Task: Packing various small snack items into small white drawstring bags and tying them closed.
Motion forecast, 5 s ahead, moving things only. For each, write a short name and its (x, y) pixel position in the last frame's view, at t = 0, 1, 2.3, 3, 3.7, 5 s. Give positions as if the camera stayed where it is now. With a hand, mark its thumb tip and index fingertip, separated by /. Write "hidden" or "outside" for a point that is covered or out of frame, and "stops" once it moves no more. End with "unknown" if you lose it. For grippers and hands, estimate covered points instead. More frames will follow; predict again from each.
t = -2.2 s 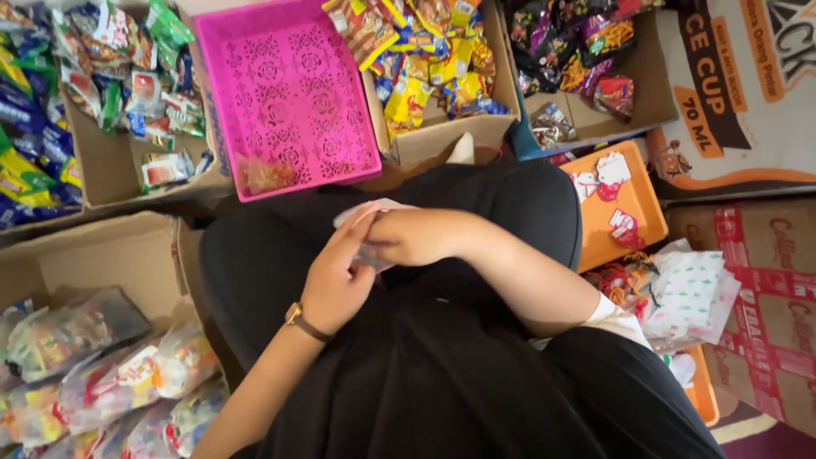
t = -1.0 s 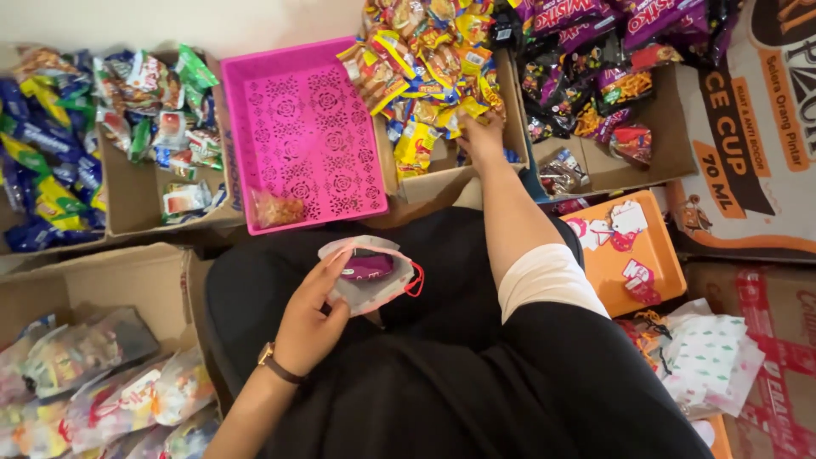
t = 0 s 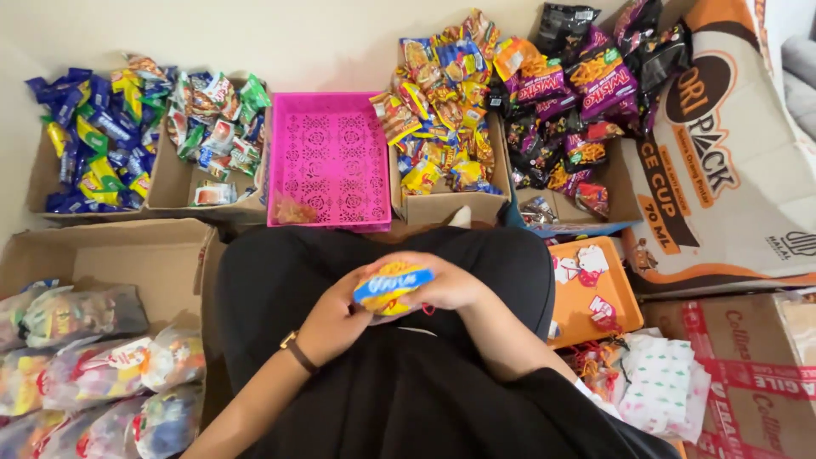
white bag with red drawstring: (389, 303) (347, 316) (348, 319) (331, 333) (321, 326) (341, 263)
yellow and blue snack packet: (391, 287) (371, 327) (355, 315) (339, 340) (315, 345) (338, 272)
left hand: (366, 310)/(380, 272) (350, 346)/(377, 297) (351, 360)/(335, 274) (324, 341)/(300, 264) (309, 339)/(316, 311) (307, 275)/(311, 241)
right hand: (401, 305)/(375, 265) (386, 338)/(378, 322) (358, 341)/(348, 308) (342, 335)/(335, 335) (322, 368)/(321, 356) (367, 284)/(368, 230)

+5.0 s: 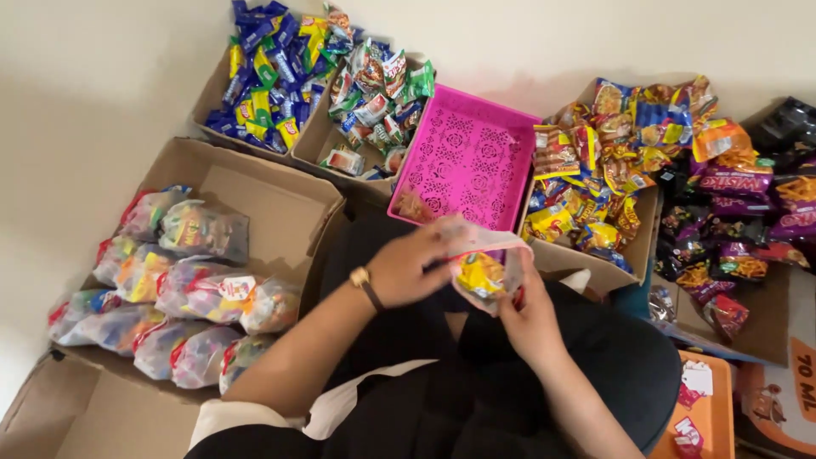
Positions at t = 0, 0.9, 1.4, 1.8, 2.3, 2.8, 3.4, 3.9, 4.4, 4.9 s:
white bag with red drawstring: (486, 268) (459, 219) (461, 211) (462, 225) (495, 269) (442, 256) (468, 247) (467, 204) (451, 198) (468, 188)
yellow and blue snack packet: (479, 275) (457, 225) (458, 217) (456, 237) (464, 311) (448, 274) (465, 258) (465, 214) (449, 206) (464, 199)
white and green snack packet: (344, 161) (371, 152) (378, 136) (476, 276) (472, 289) (467, 261) (461, 233) (452, 171) (439, 159) (467, 158)
blue snack packet: hidden hidden hidden hidden hidden hidden hidden hidden (248, 122) (274, 103)
left hand: (454, 266)/(473, 236) (362, 167)/(361, 157) (379, 160)/(376, 126) (453, 296)/(470, 265) (451, 276)/(462, 262) (424, 261)/(439, 248) (449, 261)/(453, 228) (290, 127)/(286, 125) (280, 138)/(260, 120) (263, 114)/(265, 97)
right hand: (497, 297)/(523, 245) (466, 245)/(485, 207) (472, 246)/(491, 198) (463, 281)/(499, 221) (464, 331)/(473, 265) (463, 303)/(468, 258) (484, 267)/(496, 220) (482, 226)/(495, 187) (467, 221)/(474, 183) (483, 222)/(499, 178)

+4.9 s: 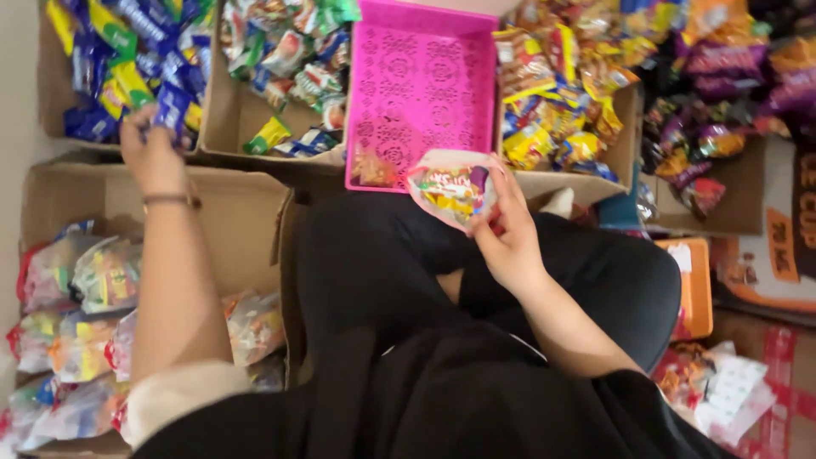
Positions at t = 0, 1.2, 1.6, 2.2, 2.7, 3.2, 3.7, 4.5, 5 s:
white bag with red drawstring: (453, 189) (533, 278) (510, 332) (450, 371) (423, 379) (424, 373) (429, 355) (415, 361) (462, 367)
blue snack packet: (170, 112) (540, 275) (519, 334) (453, 350) hidden hidden hidden hidden hidden
left hand: (161, 133)/(153, 109) (493, 306)/(475, 313) (511, 411)/(529, 363) (423, 369)/(429, 367) (383, 364)/(378, 350) (316, 370)/(332, 356) (335, 384)/(330, 337) (391, 351)/(390, 338) (435, 365)/(432, 356)
right hand: (478, 226)/(489, 169) (482, 354)/(526, 334) (507, 359)/(559, 302) (484, 364)/(450, 312) (459, 377)/(455, 368) (480, 356)/(482, 354) (544, 306)/(522, 304) (452, 346)/(462, 347) (604, 364)/(597, 353)

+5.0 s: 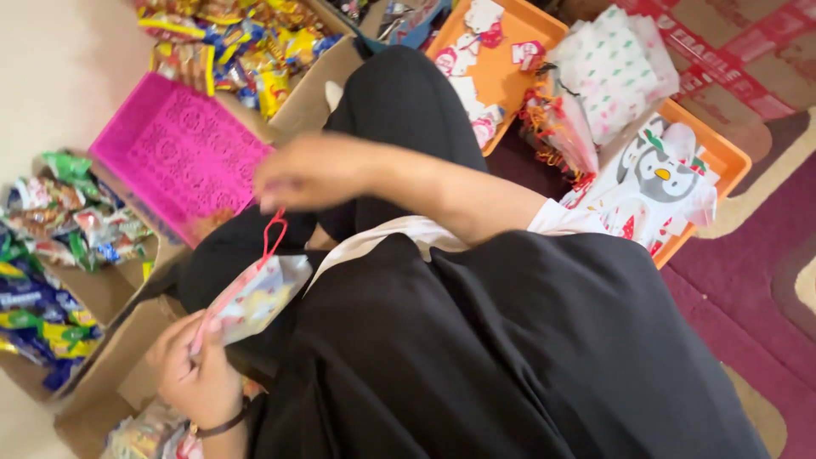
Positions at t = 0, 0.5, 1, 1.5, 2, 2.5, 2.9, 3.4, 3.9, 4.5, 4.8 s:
white bag with red drawstring: (259, 300) (261, 258) (282, 233) (284, 221) (275, 240) (240, 295) (260, 310) (252, 326) (244, 330) (232, 331) (248, 345)
small paper gift tag: hidden hidden (482, 65) outside (310, 119) (235, 209) (271, 264) (273, 257) (276, 250) (265, 310) (269, 311)
left hand: (217, 322)/(211, 319) (216, 275)/(204, 274) (248, 254)/(239, 246) (255, 245)/(247, 240) (247, 253)/(243, 265) (227, 312)/(225, 317) (241, 328)/(235, 326) (217, 391)/(227, 393) (176, 442)/(205, 443) (243, 343)/(267, 338) (191, 368)/(187, 353)
right hand: (269, 206)/(271, 203) (465, 88)/(470, 75) (477, 79)/(478, 63) outside (305, 101)/(298, 93) (279, 226)/(238, 228) (286, 267)/(263, 266) (275, 252)/(245, 250) (275, 215)/(258, 213) (245, 319)/(240, 309) (250, 335)/(227, 325)

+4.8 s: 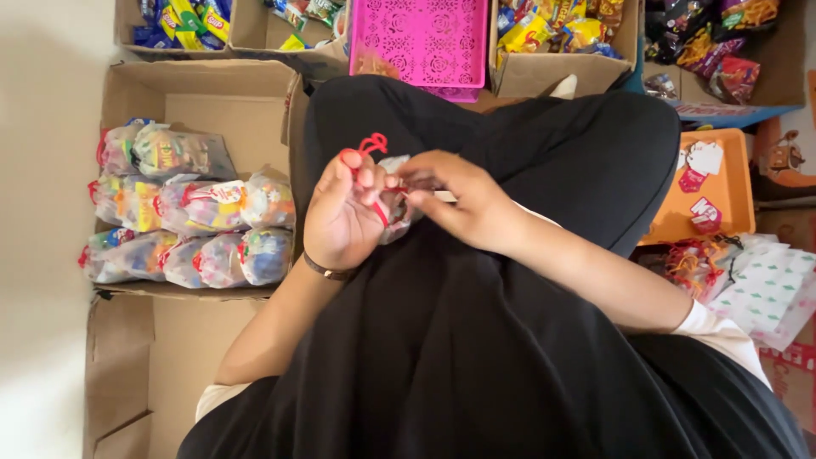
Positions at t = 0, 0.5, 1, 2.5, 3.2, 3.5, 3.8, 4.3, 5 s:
white bag with red drawstring: (396, 200) (408, 205) (401, 197) (397, 173) (387, 170) (401, 172) (339, 168) (203, 158) (213, 154)
small paper gift tag: (442, 196) hidden hidden (462, 163) hidden hidden hidden hidden hidden
left hand: (338, 165)/(355, 154) (406, 196)/(426, 180) (387, 167)/(404, 150) (364, 151)/(368, 150) (407, 187)/(368, 115) (406, 195)/(424, 166) (330, 170)/(334, 137) (165, 146)/(160, 150) (286, 172)/(264, 163)
right hand: (410, 196)/(401, 169) (420, 186)/(413, 188) (418, 191)/(422, 200) (435, 149)/(426, 149) (401, 154)/(382, 140) (397, 142)/(387, 117) (545, 52)/outside (709, 110)/(700, 106) (717, 103)/(710, 104)

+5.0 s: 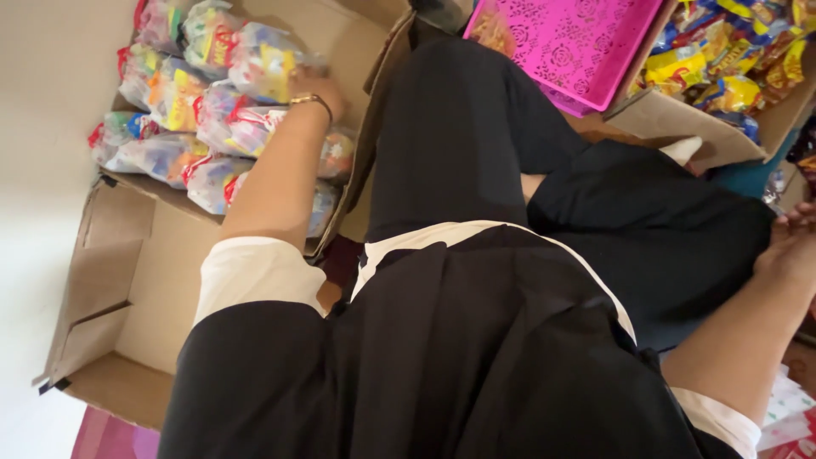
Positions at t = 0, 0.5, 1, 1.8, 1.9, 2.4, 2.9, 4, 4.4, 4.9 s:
white drawstring bag with green tree print: (793, 408) (793, 408) (793, 408) (737, 387) (737, 385) outside (655, 176) (557, 150) (648, 131) (611, 122)
left hand: (344, 101)/(322, 80) (383, 26)/(375, 6) (424, 57)/(416, 27) (411, 42)/(405, 15) (410, 42)/(404, 15) (419, 39)/(409, 8) (574, 207)/(632, 130) (507, 133)/(513, 128) (633, 242)/(669, 215) (585, 137)/(613, 114)
right hand: outside outside outside (675, 381)/(675, 364) (687, 384)/(683, 374) outside (665, 222)/(664, 216) (621, 216)/(611, 217) (609, 196)/(615, 182) (639, 177)/(639, 160)

